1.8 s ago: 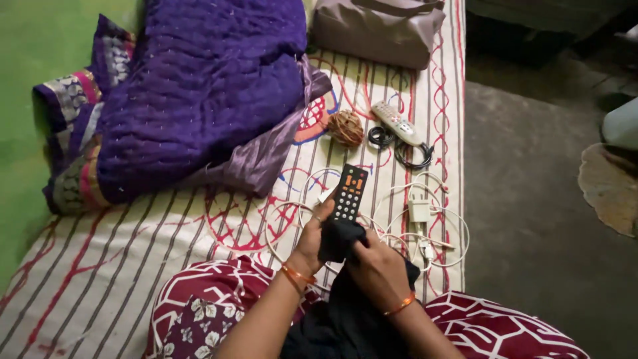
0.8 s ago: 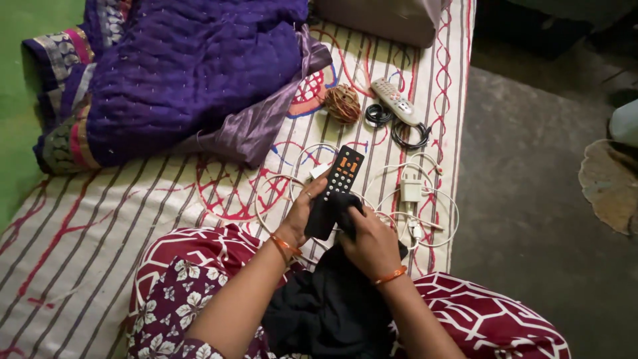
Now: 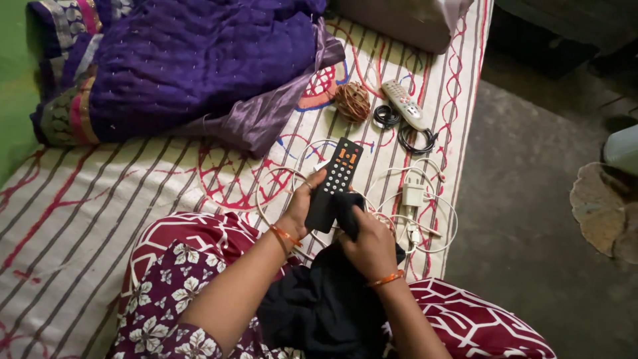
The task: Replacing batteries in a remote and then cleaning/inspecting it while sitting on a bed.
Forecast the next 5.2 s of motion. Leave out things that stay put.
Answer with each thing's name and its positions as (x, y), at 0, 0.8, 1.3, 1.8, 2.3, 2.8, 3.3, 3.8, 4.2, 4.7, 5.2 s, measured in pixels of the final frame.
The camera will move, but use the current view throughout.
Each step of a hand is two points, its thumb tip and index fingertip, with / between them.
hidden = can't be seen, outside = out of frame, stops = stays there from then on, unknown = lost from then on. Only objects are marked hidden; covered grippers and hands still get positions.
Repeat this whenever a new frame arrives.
left hand: (324, 171)/(343, 175) (322, 172)/(341, 173) (329, 178)/(345, 168) (337, 181)/(347, 166) (332, 175)/(343, 163) (324, 171)/(339, 164) (327, 172)/(344, 165) (323, 175)/(340, 166) (321, 170)/(338, 166) (324, 172)/(340, 164) (333, 176)/(345, 165)
right hand: (341, 234)/(353, 209) (353, 233)/(349, 211) (350, 225)/(352, 207) (359, 228)/(366, 213) (346, 231)/(353, 214) (341, 235)/(348, 214) (338, 224)/(345, 211) (333, 235)/(340, 219) (333, 227)/(340, 208) (332, 230)/(339, 207) (342, 220)/(345, 199)

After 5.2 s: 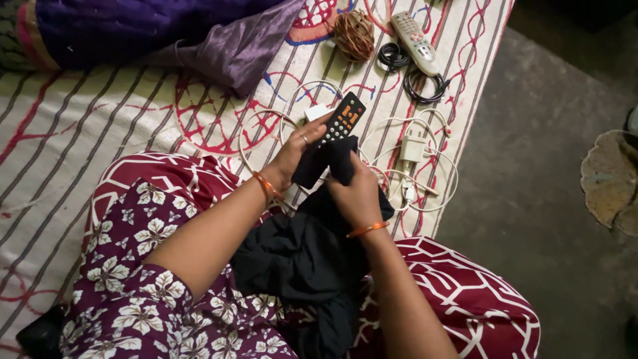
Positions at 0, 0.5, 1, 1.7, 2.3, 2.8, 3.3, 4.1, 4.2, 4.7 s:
black cloth: (304, 257) (305, 259) (302, 249) stops
left hand: (323, 127)/(339, 115) (322, 126)/(338, 114) (325, 133)/(340, 119) (324, 135)/(342, 124) (321, 131)/(340, 126) (316, 130)/(331, 133) (312, 124)/(332, 131) (310, 120)/(329, 124) (309, 122)/(327, 127) (314, 131)/(332, 133)
right hand: (330, 176)/(335, 153) (330, 173)/(337, 154) (330, 174)/(333, 154) (331, 179)/(342, 159) (332, 181)/(339, 164) (338, 181)/(337, 168) (347, 175)/(357, 163) (326, 176)/(329, 165) (332, 171)/(337, 156) (332, 171)/(341, 157)

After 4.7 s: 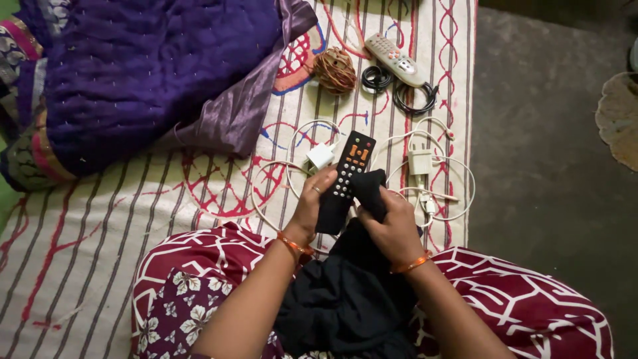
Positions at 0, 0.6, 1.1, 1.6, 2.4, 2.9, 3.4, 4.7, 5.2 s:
right hand: (360, 209)/(364, 192) (362, 212)/(359, 193) (364, 209)/(363, 191) (359, 211)/(361, 193) (362, 213)/(364, 193) (361, 207)/(366, 190) (363, 210)/(363, 188) (373, 206)/(377, 186) (372, 205)/(376, 188)

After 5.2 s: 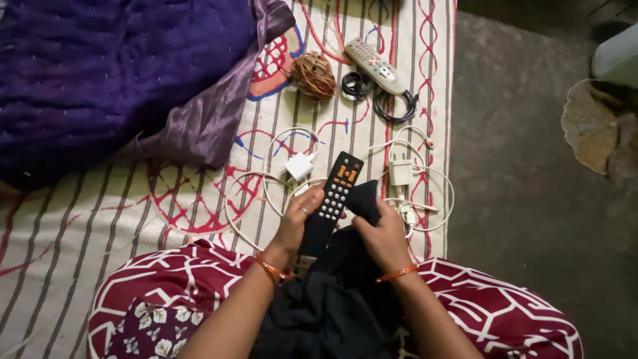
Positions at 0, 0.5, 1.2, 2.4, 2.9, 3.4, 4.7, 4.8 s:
black remote with orange buttons: (331, 204) (333, 206) (334, 203) outside outside (367, 271) (338, 172) (326, 171)
black cloth: (334, 301) (335, 302) (337, 322) outside outside outside (359, 298) (357, 306)
left hand: (317, 191)/(338, 186) (323, 195)/(341, 188) (320, 191)/(339, 188) outside outside (341, 258)/(378, 231) (316, 160)/(339, 162) (305, 160)/(340, 175)
right hand: (357, 218)/(362, 199) (353, 220)/(356, 201) (349, 224)/(353, 204) outside outside/(442, 358) (404, 300)/(412, 253) (352, 238)/(352, 209) (347, 258)/(340, 232)

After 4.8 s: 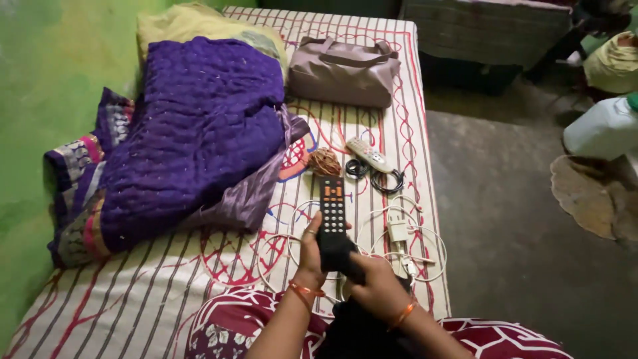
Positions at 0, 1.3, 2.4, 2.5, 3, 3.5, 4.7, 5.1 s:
black remote with orange buttons: (333, 221) (349, 227) (341, 228) (346, 232) stops
left hand: (318, 214)/(343, 224) (336, 224)/(365, 233) (326, 219)/(351, 227) (332, 222)/(357, 230) (334, 224)/(353, 234) (329, 223)/(349, 230) (337, 227)/(350, 234) (335, 226)/(350, 233)
right hand: (351, 284)/(345, 266) (357, 268)/(357, 255) (353, 276)/(356, 258) (360, 261)/(362, 245) (368, 265)/(370, 246) stops

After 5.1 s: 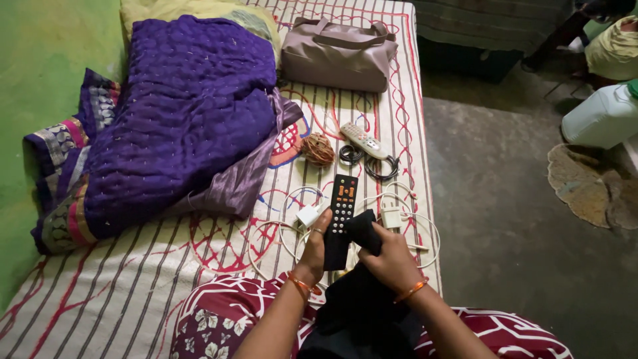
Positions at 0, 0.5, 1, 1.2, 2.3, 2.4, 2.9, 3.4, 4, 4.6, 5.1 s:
right hand: (361, 249)/(362, 231) (365, 257)/(361, 237) (363, 257)/(360, 238) (357, 257)/(356, 238) (343, 272)/(342, 249) (348, 265)/(351, 246) (344, 267)/(347, 254) (355, 252)/(355, 246) (357, 256)/(360, 244) (365, 251)/(365, 229) (362, 257)/(357, 230)

